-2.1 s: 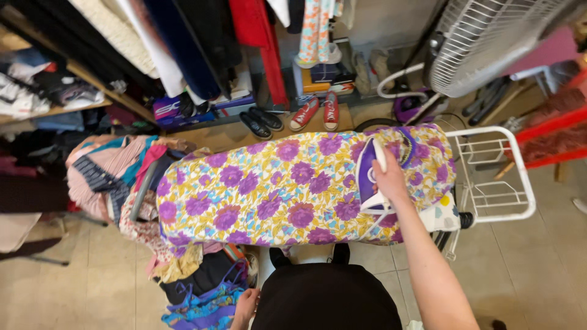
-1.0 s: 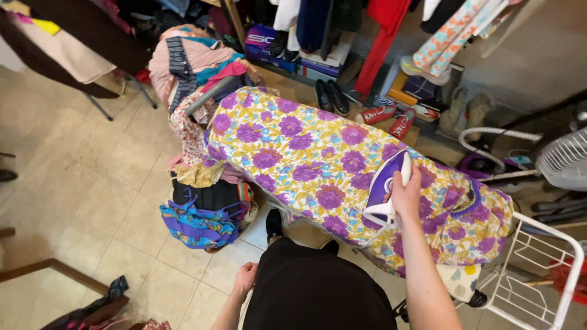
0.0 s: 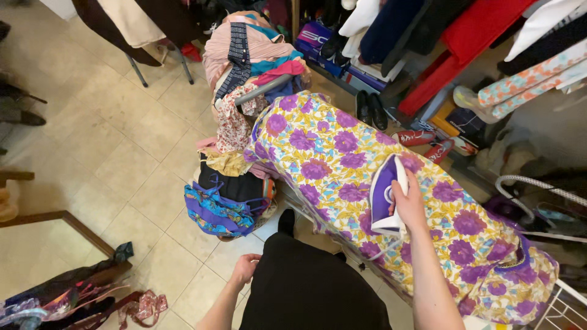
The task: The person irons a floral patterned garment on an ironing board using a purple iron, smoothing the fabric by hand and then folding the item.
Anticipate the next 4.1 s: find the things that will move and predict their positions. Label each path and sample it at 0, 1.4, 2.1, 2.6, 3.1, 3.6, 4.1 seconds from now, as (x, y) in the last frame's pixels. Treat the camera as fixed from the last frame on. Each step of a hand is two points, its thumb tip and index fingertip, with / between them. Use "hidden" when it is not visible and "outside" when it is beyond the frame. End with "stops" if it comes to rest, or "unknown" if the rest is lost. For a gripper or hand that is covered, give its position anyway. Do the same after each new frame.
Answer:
purple and white iron: (388, 195) (315, 147) (292, 150) (313, 117) (291, 169) (325, 128) (373, 166)
left hand: (257, 262)/(265, 261) (232, 244)/(241, 239) (230, 252)/(239, 246) (222, 256)/(234, 250) (224, 252)/(236, 248) (227, 246)/(239, 243) (232, 233)/(244, 232)
right hand: (395, 181)/(404, 170) (316, 135)/(327, 124) (289, 143)/(287, 125) (313, 99)/(322, 90) (283, 165)/(285, 147) (328, 112)/(338, 104) (381, 152)/(397, 148)

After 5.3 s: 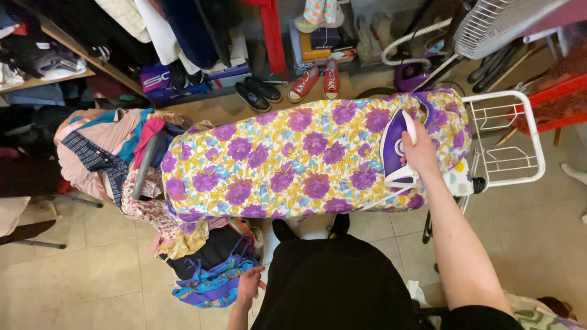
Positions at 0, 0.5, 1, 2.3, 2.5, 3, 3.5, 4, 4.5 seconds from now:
purple and white iron: (400, 149) (412, 187) (408, 198) (275, 217) (246, 219) (198, 216) (224, 202) (295, 190) (361, 188)
left hand: (257, 274)/(265, 268) (274, 266)/(278, 260) (301, 221)/(295, 220) (278, 298)/(281, 299) (264, 294)/(268, 295) (194, 244)/(177, 244) (184, 215)/(181, 219) (179, 216)/(177, 218) (178, 217)/(178, 217)
right hand: (405, 132)/(414, 120) (413, 180)/(411, 161) (404, 194)/(393, 176) (264, 217)/(251, 204) (233, 220)/(221, 205) (178, 222)/(175, 200) (210, 208)/(209, 185) (295, 186)/(298, 165) (364, 182)/(370, 166)

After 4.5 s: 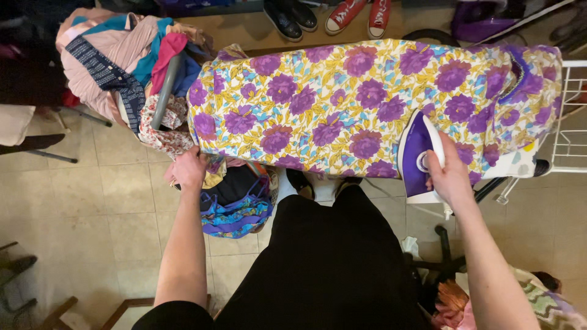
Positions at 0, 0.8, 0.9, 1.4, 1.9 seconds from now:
purple and white iron: (422, 158) (495, 169) (499, 171) (457, 250) (529, 273)
left hand: (201, 155)/(201, 155) (203, 155)/(201, 155) (203, 155)/(201, 152) (254, 203)/(250, 205) (301, 187)/(301, 192)
right hand: (430, 152)/(438, 133) (505, 160)/(519, 143) (513, 163)/(524, 144) (462, 259)/(458, 254) (543, 276)/(530, 289)

